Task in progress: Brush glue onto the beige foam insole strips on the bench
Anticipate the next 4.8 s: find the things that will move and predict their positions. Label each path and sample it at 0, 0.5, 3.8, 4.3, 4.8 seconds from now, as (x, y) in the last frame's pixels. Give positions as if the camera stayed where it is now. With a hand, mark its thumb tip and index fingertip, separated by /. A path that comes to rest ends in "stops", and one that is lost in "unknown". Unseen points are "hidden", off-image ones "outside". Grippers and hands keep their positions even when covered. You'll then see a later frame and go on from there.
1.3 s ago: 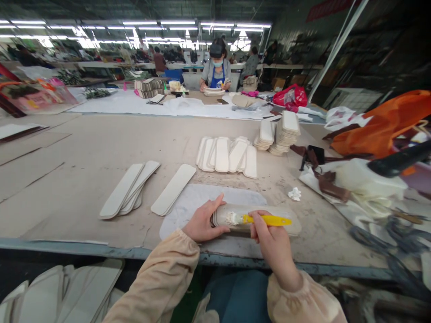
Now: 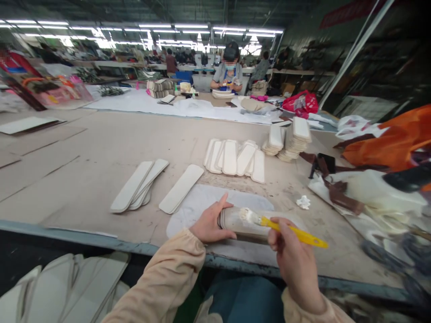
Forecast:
yellow glue brush: (284, 230) (271, 225) (361, 247) (327, 233) (322, 231)
off-white foam insole strip: (182, 188) (182, 188) (286, 222) (268, 220) (261, 221)
left hand: (235, 239)/(227, 193) (235, 237)/(226, 193) (257, 228)/(256, 219) (234, 217)/(228, 204) (232, 217)/(230, 209)
right hand: (277, 221)/(268, 221) (267, 218)/(260, 219) (331, 229)/(351, 232) (304, 226)/(317, 226) (304, 226)/(313, 225)

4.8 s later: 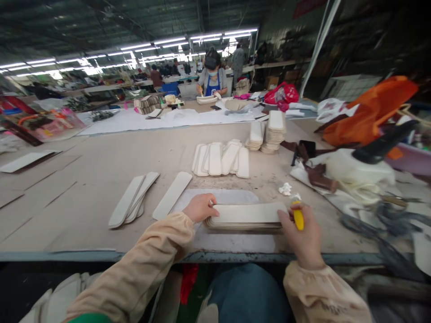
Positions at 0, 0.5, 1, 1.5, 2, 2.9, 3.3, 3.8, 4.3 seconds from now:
yellow glue brush: (298, 214) (299, 214) (289, 214) (268, 220) (295, 214) (311, 215) (306, 214) (311, 215) (313, 214)
off-white foam insole strip: (248, 214) (244, 214) (240, 214) (238, 215) (245, 214) (253, 209) (245, 210) (245, 210) (247, 215)
left hand: (218, 214)/(217, 207) (218, 212)/(215, 207) (217, 212)/(215, 207) (217, 212)/(216, 207) (216, 213)/(218, 207) (216, 212)/(217, 206) (214, 213)/(213, 209) (214, 214)/(214, 213) (215, 223)/(214, 217)
right hand: (281, 212)/(291, 209) (284, 212)/(291, 210) (278, 212)/(282, 207) (259, 223)/(261, 218) (278, 213)/(288, 209) (289, 206)/(309, 207) (286, 207)/(303, 208) (289, 208)/(306, 209) (292, 207)/(309, 208)

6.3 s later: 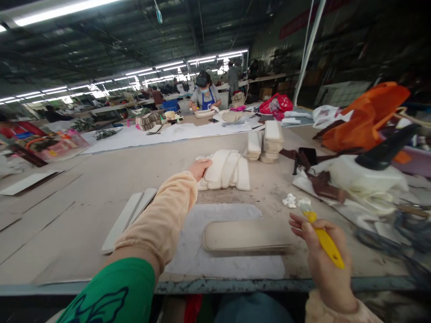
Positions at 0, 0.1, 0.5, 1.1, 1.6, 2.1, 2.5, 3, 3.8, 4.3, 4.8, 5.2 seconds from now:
yellow glue brush: (322, 235) (316, 230) (299, 233) (273, 242) (236, 233) (311, 235) (241, 243) (317, 237) (254, 241) (241, 239) (281, 232) (290, 246)
right hand: (307, 227)/(313, 228) (298, 224)/(307, 224) (281, 232)/(291, 227) (268, 234)/(262, 229) (232, 226)/(231, 233) (301, 225)/(298, 233) (237, 233)/(235, 242) (304, 228)/(305, 236) (243, 233)/(239, 236) (235, 231)/(235, 238) (275, 224)/(273, 232) (281, 240)/(282, 236)

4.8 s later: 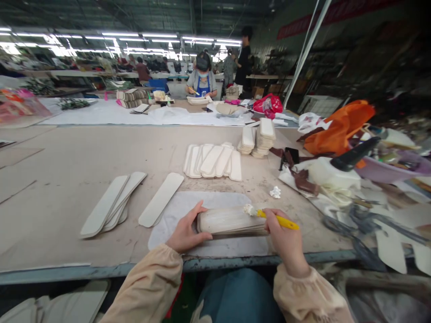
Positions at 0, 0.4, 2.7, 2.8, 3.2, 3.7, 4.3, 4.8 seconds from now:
yellow glue brush: (272, 217) (280, 228) hidden hidden (306, 227) (300, 217) (281, 211) (279, 210)
off-white foam insole strip: (162, 199) (162, 199) (167, 193) (166, 194) (163, 195) (258, 223) (240, 212) (239, 214)
left hand: (211, 235)/(203, 202) (210, 235)/(203, 203) (165, 214)/(164, 208) (163, 213)/(163, 210) (149, 199)/(152, 204) (230, 213)/(231, 217) (209, 208)/(205, 201) (209, 211)/(204, 208)
right hand: (268, 210)/(264, 217) (273, 223)/(272, 220) unknown

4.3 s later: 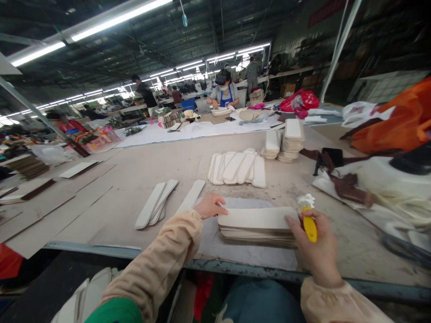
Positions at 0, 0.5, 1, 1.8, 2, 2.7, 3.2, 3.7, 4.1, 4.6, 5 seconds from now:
yellow glue brush: (308, 221) (306, 219) (307, 220) (302, 219) (302, 219) (300, 215) (302, 214) (303, 215) (266, 229) (293, 228) (306, 230)
off-white foam insole strip: (258, 218) (258, 220) (259, 222) (255, 223) (255, 222) (254, 224) (255, 222) (255, 223) (254, 227) (255, 226) (261, 227)
left hand: (229, 213)/(225, 206) (229, 215)/(225, 213) (225, 218)/(223, 216) (225, 224)/(220, 221) (225, 225)/(220, 222) (225, 222)/(223, 224) (226, 219)/(223, 222) (227, 219)/(223, 220) (226, 222)/(219, 226) (227, 221)/(221, 224) (230, 203)/(227, 204)
right hand: (289, 218)/(302, 216) (289, 217)/(301, 216) (290, 218)/(302, 216) (287, 217)/(296, 215) (289, 215)/(295, 214) (283, 218)/(293, 209) (285, 221)/(295, 208) (286, 220)/(295, 209) (258, 235)/(260, 228) (281, 232)/(286, 223) (287, 233)/(299, 225)

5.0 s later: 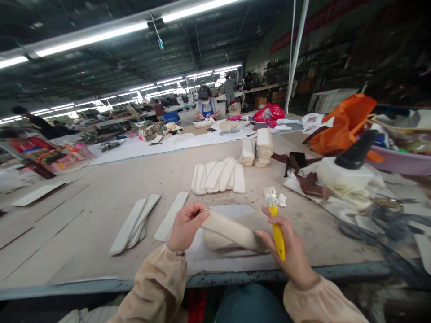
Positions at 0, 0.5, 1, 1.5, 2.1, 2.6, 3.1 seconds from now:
yellow glue brush: (276, 228) (284, 237) (284, 235) (289, 233) (305, 264) hidden hidden
off-white foam insole strip: (232, 231) (249, 228) (248, 228) (232, 217) (230, 243) outside hidden
beige insole backing strip: (232, 232) (249, 230) (248, 230) (232, 219) (230, 246) outside hidden
left hand: (208, 211)/(206, 213) (240, 206)/(235, 199) (238, 206)/(236, 199) (200, 194)/(200, 187) (188, 209)/(186, 203) unknown
right hand: (262, 233)/(270, 225) (264, 234)/(274, 231) (263, 233)/(273, 229) (269, 233)/(279, 229) (276, 265)/(291, 256) outside unknown

